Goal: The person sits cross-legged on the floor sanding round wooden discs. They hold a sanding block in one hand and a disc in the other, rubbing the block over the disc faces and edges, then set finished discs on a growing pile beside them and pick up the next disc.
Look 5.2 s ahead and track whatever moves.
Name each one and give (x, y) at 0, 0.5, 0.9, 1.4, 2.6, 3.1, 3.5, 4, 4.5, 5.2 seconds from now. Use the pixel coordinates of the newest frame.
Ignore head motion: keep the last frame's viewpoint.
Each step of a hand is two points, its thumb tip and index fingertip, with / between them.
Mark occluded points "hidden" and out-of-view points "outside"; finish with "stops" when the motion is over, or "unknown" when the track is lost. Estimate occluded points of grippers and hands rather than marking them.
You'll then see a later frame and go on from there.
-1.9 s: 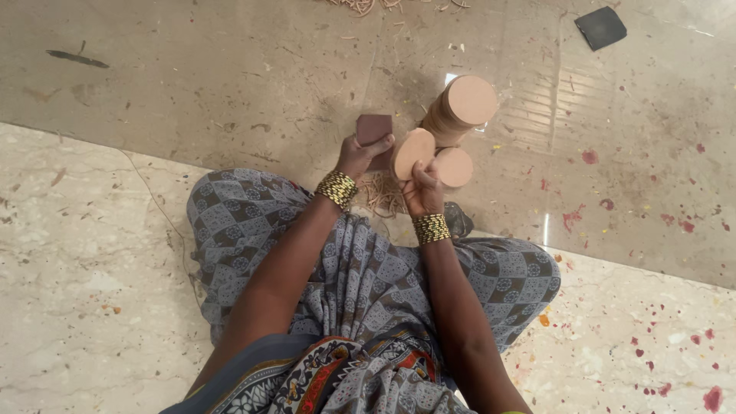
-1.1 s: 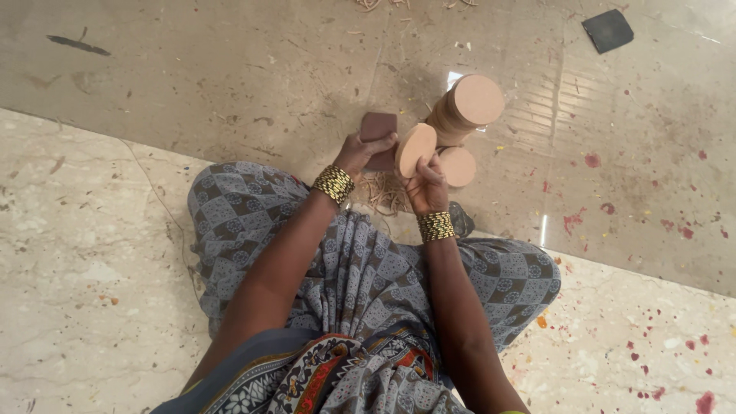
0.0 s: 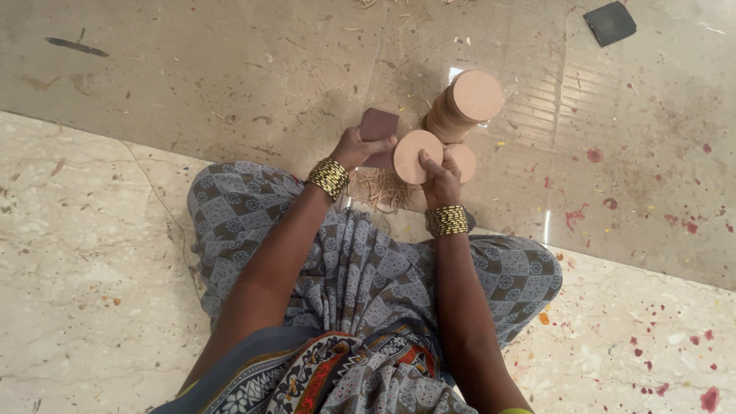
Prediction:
maroon sanding block: (378, 135) (377, 132) (372, 130) (384, 133) (375, 124) (397, 139) (383, 129) (400, 139) (396, 133) (400, 139)
left hand: (396, 139)/(393, 132) (394, 130)/(391, 127) (386, 126)/(389, 126) (398, 132)/(397, 126) (380, 123)/(380, 118) (400, 140)/(402, 136) (383, 126)/(390, 125) (399, 138)/(402, 133) (403, 142)/(399, 129) (397, 135)/(401, 136)

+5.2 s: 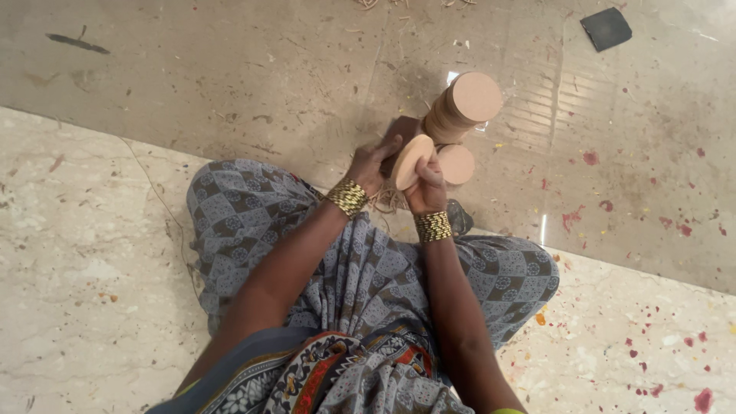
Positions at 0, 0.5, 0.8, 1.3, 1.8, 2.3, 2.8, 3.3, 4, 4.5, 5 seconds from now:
maroon sanding block: (399, 140) (380, 122) (373, 125) (389, 139) (381, 133) (372, 121) (372, 132) (372, 130) (377, 131) stops
round wooden disc: (413, 162) (405, 150) (414, 143) (412, 152) (408, 159) (399, 164) (399, 150) (402, 148) (392, 168) (403, 158) (396, 167)
left hand: (396, 135)/(400, 137) (393, 136)/(380, 126) (378, 123)/(376, 120) (391, 128)/(393, 136) (390, 139)/(386, 126) (380, 122)/(382, 118) (383, 129)/(378, 118) (384, 131)/(375, 120) (384, 136)/(384, 126) (382, 125)/(386, 122) (388, 128)/(387, 120)
right hand: (422, 159)/(420, 138) (418, 158)/(425, 142) (419, 159)/(423, 143) (418, 157)/(418, 139) (412, 161)/(423, 140) (404, 168)/(408, 145) (400, 161)/(408, 148) (406, 159)/(409, 146) (395, 175)/(400, 154) (403, 165)/(409, 147) (401, 171)/(404, 150)

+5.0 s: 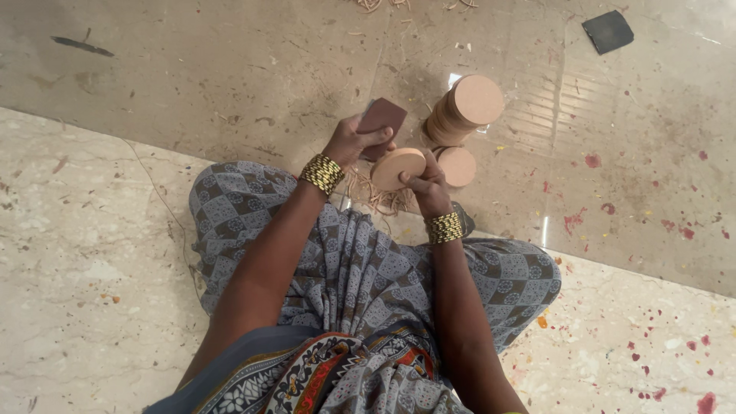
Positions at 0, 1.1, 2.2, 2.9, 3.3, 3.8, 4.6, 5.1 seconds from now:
maroon sanding block: (379, 128) (387, 128) (385, 130) (373, 149) (360, 153) (393, 167) (362, 199) (405, 168)
round wooden disc: (398, 169) (407, 163) (409, 161) (460, 166) stops
left hand: (390, 130)/(388, 122) (394, 152)/(387, 124) (397, 128)/(395, 122) (377, 141)/(376, 142) (360, 145)/(362, 144) (381, 159)/(384, 158) (321, 136)/(325, 135) (406, 167)/(403, 161)
right hand: (403, 173)/(406, 152) (410, 169)/(413, 149) (411, 163)/(415, 149) (463, 167)/(483, 158) (459, 163)/(472, 153) (389, 157)/(393, 138) (360, 184)/(354, 180) (406, 162)/(412, 156)

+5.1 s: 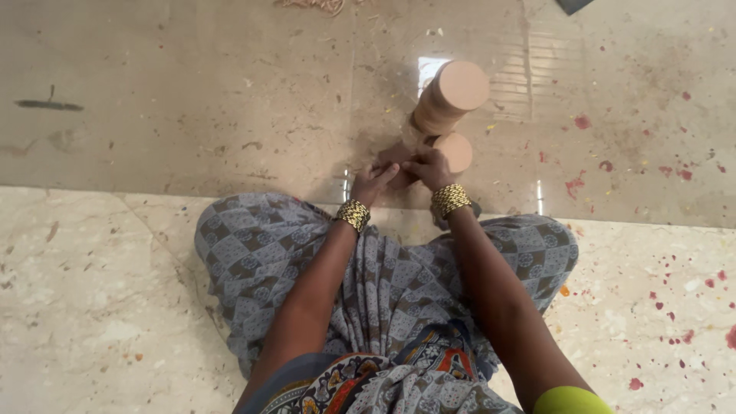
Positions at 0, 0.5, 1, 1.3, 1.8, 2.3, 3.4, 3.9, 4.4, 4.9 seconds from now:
maroon sanding block: (398, 164) (380, 148) (385, 133) (390, 134) (398, 135) (432, 142) (424, 142) (423, 139) (414, 144) (418, 144)
round wooden disc: (463, 85) (464, 84) (407, 155) (396, 163) (400, 163) (389, 156) (397, 159) (391, 149) (377, 160) (389, 159)
left hand: (399, 163)/(394, 157) (384, 142)/(390, 139) (365, 131)/(399, 129) (366, 132)/(402, 136) (393, 153)/(390, 148) (387, 158)/(381, 151) (398, 163)/(387, 157) (398, 156)/(376, 139) (391, 166)/(386, 158) (400, 166)/(388, 159)
right hand: (398, 158)/(403, 150) (431, 95)/(488, 48) (394, 144)/(415, 112) (390, 146)/(418, 120) (421, 137)/(413, 135) (437, 130)/(430, 130) (424, 133)/(416, 145) (423, 136)/(421, 146) (410, 144)/(419, 134) (417, 144)/(419, 140)

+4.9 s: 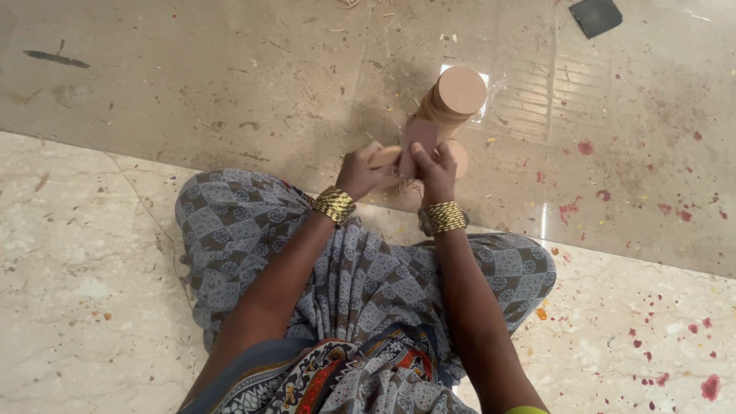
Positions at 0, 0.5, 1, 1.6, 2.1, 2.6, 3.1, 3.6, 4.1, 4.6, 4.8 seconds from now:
maroon sanding block: (417, 147) (417, 152) (389, 165) (437, 161) (424, 146) (419, 146) (414, 144) (396, 149) (420, 146) (401, 156) (366, 148)
round wooden disc: (452, 159) (452, 159) (452, 159) (423, 164) (395, 154) (387, 158) (386, 157) (374, 168) (390, 163) (364, 157) (332, 153)
round wooden disc: (385, 158) (385, 153) (315, 140) (306, 135) stops
left hand: (398, 167)/(386, 158) (385, 144)/(376, 147) (294, 132)/(299, 131) (424, 158)/(424, 164) (403, 159)/(393, 140) (383, 167)/(391, 145) (390, 162)/(386, 148) (378, 171)/(372, 169) (388, 170)/(386, 155) (356, 147)/(355, 140) (319, 146)/(324, 145)
right hand: (416, 147)/(419, 144) (417, 145)/(413, 150) (385, 157)/(390, 155) (434, 149)/(446, 149) (419, 141)/(422, 144) (419, 141)/(414, 139) (419, 138)/(410, 142) (390, 151)/(395, 147) (421, 140)/(414, 140) (399, 145)/(393, 147) (361, 137)/(355, 140)

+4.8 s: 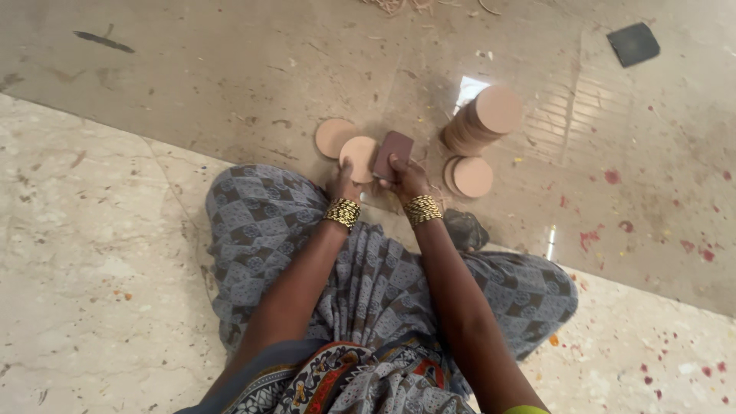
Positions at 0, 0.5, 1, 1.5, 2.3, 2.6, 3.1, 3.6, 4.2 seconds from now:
maroon sanding block: (392, 156) (377, 147) (463, 172) (459, 156) (434, 147) (450, 150) (444, 153) (441, 155) (433, 168)
round wooden disc: (360, 159) (331, 135) stops
round wooden disc: (473, 176) (473, 176) (451, 169) (429, 162) (409, 174) (423, 166) (419, 166) (410, 155) (355, 143)
left hand: (346, 149)/(350, 148) (324, 133)/(340, 141) (452, 167)/(451, 168) (434, 170)/(424, 162) (414, 168)/(415, 159) (420, 168)/(417, 159) (420, 169)/(411, 161) (411, 157)/(402, 149) (343, 136)/(344, 142)
right hand: (388, 145)/(382, 147) (368, 138)/(371, 139) (458, 164)/(471, 159) (459, 150)/(455, 144) (434, 147)/(435, 144) (458, 146)/(447, 149) (453, 147)/(442, 149) (447, 153)/(436, 154) (428, 157)/(429, 158)

